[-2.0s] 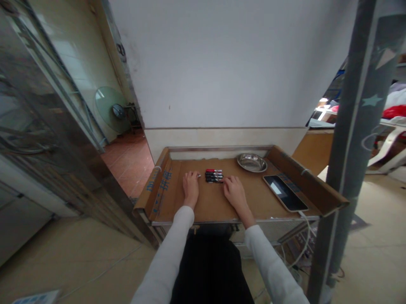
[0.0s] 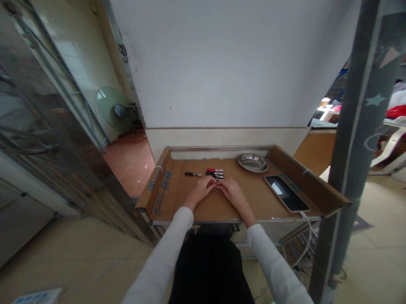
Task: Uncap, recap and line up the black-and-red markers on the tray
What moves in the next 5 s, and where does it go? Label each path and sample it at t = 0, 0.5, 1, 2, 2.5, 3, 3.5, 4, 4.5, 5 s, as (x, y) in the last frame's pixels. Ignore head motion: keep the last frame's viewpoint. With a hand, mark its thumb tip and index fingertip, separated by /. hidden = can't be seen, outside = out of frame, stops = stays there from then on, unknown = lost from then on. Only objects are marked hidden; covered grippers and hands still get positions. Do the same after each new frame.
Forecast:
black marker: (214, 183) (211, 186) (211, 182) (193, 174) stops
black marker: (215, 177) (215, 177) (215, 177) (215, 177) (215, 177) (214, 179) (214, 176) (211, 183) (209, 179) (193, 178)
left hand: (215, 185)/(217, 184) (217, 188)/(217, 185) (214, 182)/(216, 181) (195, 176)/(197, 173) (210, 180)/(211, 180) (213, 182)/(213, 183) (213, 183)/(217, 175) (215, 183)/(215, 183) (211, 180)/(213, 177) (197, 179)/(198, 178)
right hand: (218, 186)/(216, 186) (230, 181)/(228, 181) (221, 186)/(215, 175) (226, 183)/(222, 179) (223, 183)/(224, 182) (221, 183)/(220, 183) (224, 181)/(222, 180) (228, 181)/(227, 180) (220, 185)/(218, 170) (225, 183)/(221, 176)

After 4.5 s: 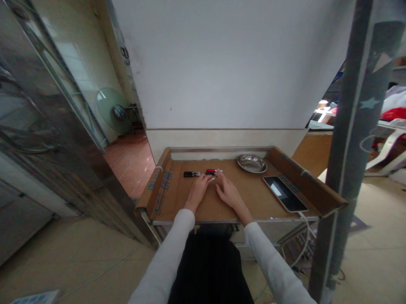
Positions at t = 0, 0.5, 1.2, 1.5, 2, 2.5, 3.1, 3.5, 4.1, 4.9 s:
black marker: (209, 179) (192, 178) stops
black marker: (214, 174) (214, 174) (214, 174) (215, 175) (214, 177) (214, 177) (214, 175) (214, 183) (213, 180) (192, 178)
left hand: (210, 180)/(213, 178) (196, 179)/(198, 179) (206, 179)/(209, 175) (209, 178)/(210, 176) (213, 180)/(214, 180) (213, 180)/(215, 180) (212, 180)/(216, 172) (216, 185)/(215, 183) (214, 184)/(215, 182) (196, 180)/(198, 179)
right hand: (219, 185)/(217, 170) (225, 183)/(221, 177) (224, 181)/(222, 176) (223, 181)/(223, 179) (221, 180)/(220, 181) (221, 180)/(220, 180) (221, 181)/(219, 179) (229, 181)/(228, 181) (222, 183)/(220, 181) (223, 179)/(221, 174)

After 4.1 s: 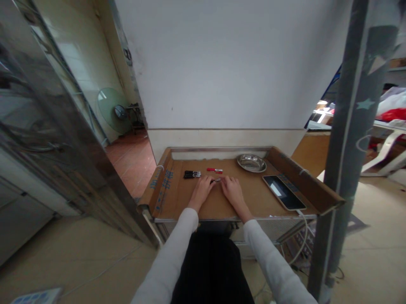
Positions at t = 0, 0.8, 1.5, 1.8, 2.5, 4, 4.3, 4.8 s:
black marker: (214, 179) (193, 177) stops
red marker: (215, 170) (215, 170) (215, 170) (215, 170) (215, 170) (209, 178) (196, 179) (192, 183)
left hand: (214, 183)/(215, 181) (197, 179)/(199, 178) (211, 175)/(212, 172) (211, 173)/(212, 172) (217, 175)/(218, 175) (211, 179)/(213, 177) (199, 181)/(201, 179) (210, 187)/(215, 187)
right hand: (223, 182)/(220, 180) (223, 179)/(221, 173) (223, 178)/(223, 176) (225, 178)/(226, 177) (222, 177)/(221, 177) (218, 187)/(217, 171) (224, 184)/(222, 177) (225, 187)/(222, 181)

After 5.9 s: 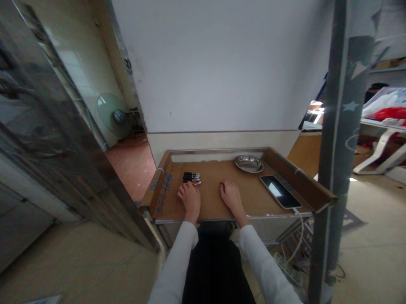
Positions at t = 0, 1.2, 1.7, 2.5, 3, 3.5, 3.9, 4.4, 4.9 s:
black marker: (192, 181) (192, 181) (192, 181) (192, 181) (192, 181) (192, 181) (192, 181) (195, 181) (214, 181)
red marker: (193, 184) (216, 175) (214, 176) stops
left hand: (193, 188)/(191, 187) (213, 176)/(214, 173) (211, 176)/(211, 174) (207, 178)/(212, 176) (211, 180)/(212, 179) (210, 179)/(211, 179) (197, 180)/(198, 178) (199, 181)/(197, 181) (215, 183)/(214, 177)
right hand: (223, 186)/(220, 184) (227, 175)/(224, 174) (224, 176)/(225, 173) (220, 181)/(216, 181) (221, 179)/(217, 179) (222, 176)/(222, 178) stops

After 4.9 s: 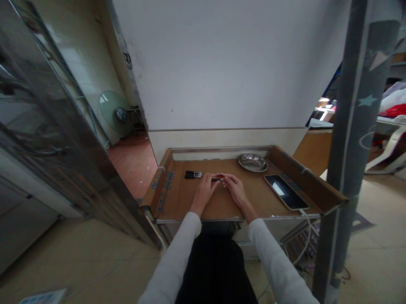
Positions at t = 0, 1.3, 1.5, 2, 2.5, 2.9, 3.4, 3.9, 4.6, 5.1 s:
black marker: (193, 177) (193, 177) (193, 177) (193, 177) (193, 177) (193, 177) (195, 178) (215, 181) (216, 176) (215, 176)
left hand: (217, 182)/(217, 176) (214, 183)/(217, 184) (214, 183)/(216, 183) (211, 182)/(216, 182) (212, 179)/(214, 179) (205, 176)/(206, 176) (199, 180)/(197, 179) (220, 184)/(219, 178) (215, 180)/(217, 171) (208, 176)/(211, 171)
right hand: (225, 178)/(224, 175) (227, 177)/(228, 177) (220, 181)/(219, 180) (220, 183)/(219, 183) (223, 180)/(222, 180) (225, 180)/(224, 180) (227, 180)/(223, 180) (222, 178)/(219, 178) (226, 178)/(223, 175) (226, 178)/(226, 175)

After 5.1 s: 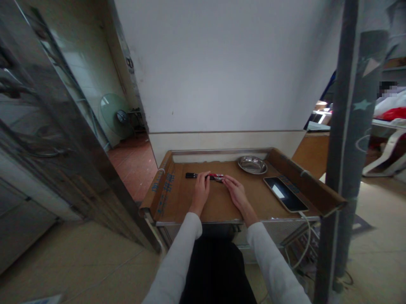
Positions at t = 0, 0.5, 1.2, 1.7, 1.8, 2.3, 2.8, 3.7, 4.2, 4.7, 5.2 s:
black marker: (193, 177) (193, 177) (193, 177) (193, 177) (193, 177) (193, 177) (193, 177) (194, 177) (212, 179) stops
left hand: (208, 177)/(211, 173) (211, 179)/(214, 177) (210, 182)/(214, 181) (212, 184)/(216, 184) (214, 185)/(216, 185) (212, 184)/(215, 183) (210, 182)/(212, 180) (198, 180)/(198, 178) (212, 181)/(214, 177) (211, 179)/(208, 171) (207, 177)/(207, 169)
right hand: (226, 180)/(226, 177) (227, 180)/(229, 177) (222, 182)/(222, 181) (222, 187)/(216, 184) (223, 187)/(220, 184) (224, 185)/(218, 183) (226, 184)/(221, 181) (214, 186)/(212, 186) (220, 180)/(217, 179) (221, 183)/(219, 180) (222, 182)/(221, 180)

